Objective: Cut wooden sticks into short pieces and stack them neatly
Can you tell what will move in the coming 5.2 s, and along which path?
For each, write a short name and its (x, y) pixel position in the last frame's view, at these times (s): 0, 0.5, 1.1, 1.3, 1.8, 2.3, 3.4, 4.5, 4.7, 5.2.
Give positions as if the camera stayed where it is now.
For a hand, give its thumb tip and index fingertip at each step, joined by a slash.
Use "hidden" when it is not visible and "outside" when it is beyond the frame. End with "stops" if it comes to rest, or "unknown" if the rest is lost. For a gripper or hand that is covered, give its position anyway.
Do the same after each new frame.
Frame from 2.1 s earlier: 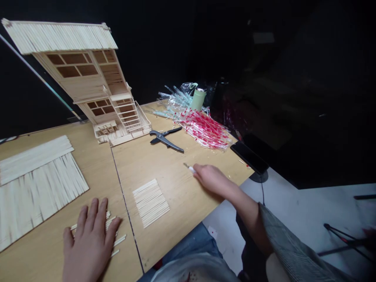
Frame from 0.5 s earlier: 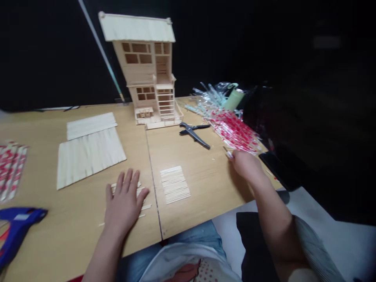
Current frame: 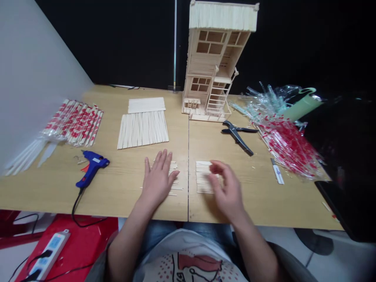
left hand: (175, 170)/(170, 154) (159, 175)/(152, 156) (165, 174)/(160, 154) (171, 180)/(167, 159) (166, 182)/(166, 163) (164, 182)/(164, 163) (170, 182)/(166, 163) (170, 182)/(169, 164) unknown
right hand: (213, 174)/(212, 163) (173, 170)/(176, 156) (176, 162)/(173, 155) (178, 161)/(174, 155) (166, 174)/(169, 157) (161, 179)/(165, 159) (173, 172)/(172, 165) (174, 175)/(173, 169) (174, 176)/(173, 169) (175, 178)/(173, 171)

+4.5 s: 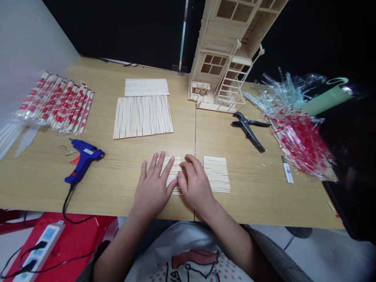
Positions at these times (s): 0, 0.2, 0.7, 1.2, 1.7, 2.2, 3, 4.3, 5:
right hand: (181, 172)/(179, 165) (181, 173)/(179, 164) (182, 176)/(179, 167) (182, 180)/(179, 171) (183, 183)/(179, 175) (184, 186)/(181, 179) (185, 190)/(180, 186) (186, 198)/(180, 195) (182, 174)/(184, 156)

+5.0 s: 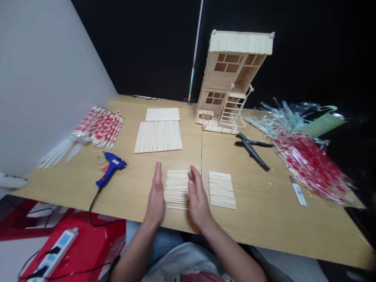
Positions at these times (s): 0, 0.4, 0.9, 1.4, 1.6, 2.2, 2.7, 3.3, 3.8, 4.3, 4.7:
left hand: (158, 179)/(160, 164) (151, 177)/(160, 163) (156, 167)/(164, 156) unknown
right hand: (190, 183)/(192, 167) (192, 178)/(189, 166) (194, 168)/(188, 161) (194, 167)/(187, 162) (194, 167)/(187, 162) (188, 204)/(192, 184) (190, 205)/(189, 188) (190, 203)/(189, 188) (191, 207)/(192, 187) stops

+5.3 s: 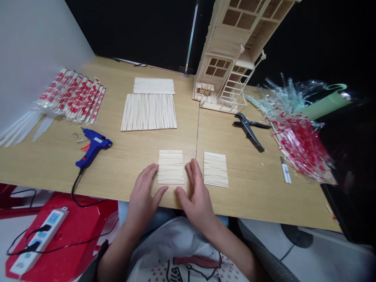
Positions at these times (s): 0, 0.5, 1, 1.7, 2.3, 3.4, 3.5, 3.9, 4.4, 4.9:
left hand: (166, 185)/(160, 166) (165, 185)/(158, 167) (167, 185)/(157, 164) (166, 181)/(158, 161) (167, 179)/(158, 158) (166, 172)/(157, 151) (167, 171)/(157, 151) (166, 169)/(157, 149) (167, 167)/(157, 147) (163, 173)/(155, 153)

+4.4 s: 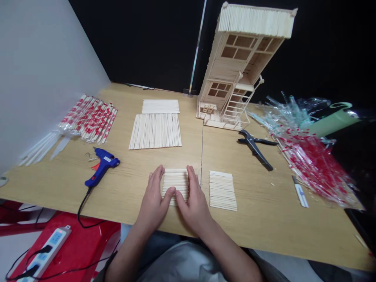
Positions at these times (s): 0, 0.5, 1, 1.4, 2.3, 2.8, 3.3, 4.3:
left hand: (172, 186)/(164, 166) (168, 194)/(161, 172) (165, 206)/(163, 189) (165, 207)/(161, 200) (164, 205)/(162, 199) (163, 205)/(162, 199) (163, 205)/(162, 199) (167, 207)/(160, 190)
right hand: (177, 190)/(188, 166) (182, 198)/(192, 172) (188, 209)/(188, 189) (190, 209)/(191, 190) (191, 206)/(191, 190) (191, 207)/(191, 190) (191, 206)/(192, 190) (192, 210)/(195, 191)

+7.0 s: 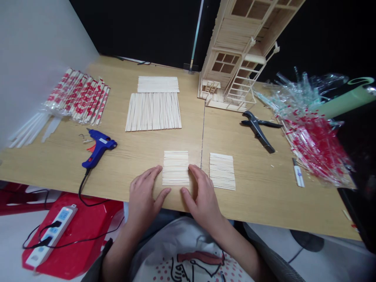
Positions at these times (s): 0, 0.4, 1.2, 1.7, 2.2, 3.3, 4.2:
right hand: (186, 188)/(190, 167) (185, 188)/(190, 167) (182, 187)/(190, 165) (182, 186)/(192, 162) (181, 184)/(191, 161) (180, 182)/(190, 158) (179, 179)/(190, 155)

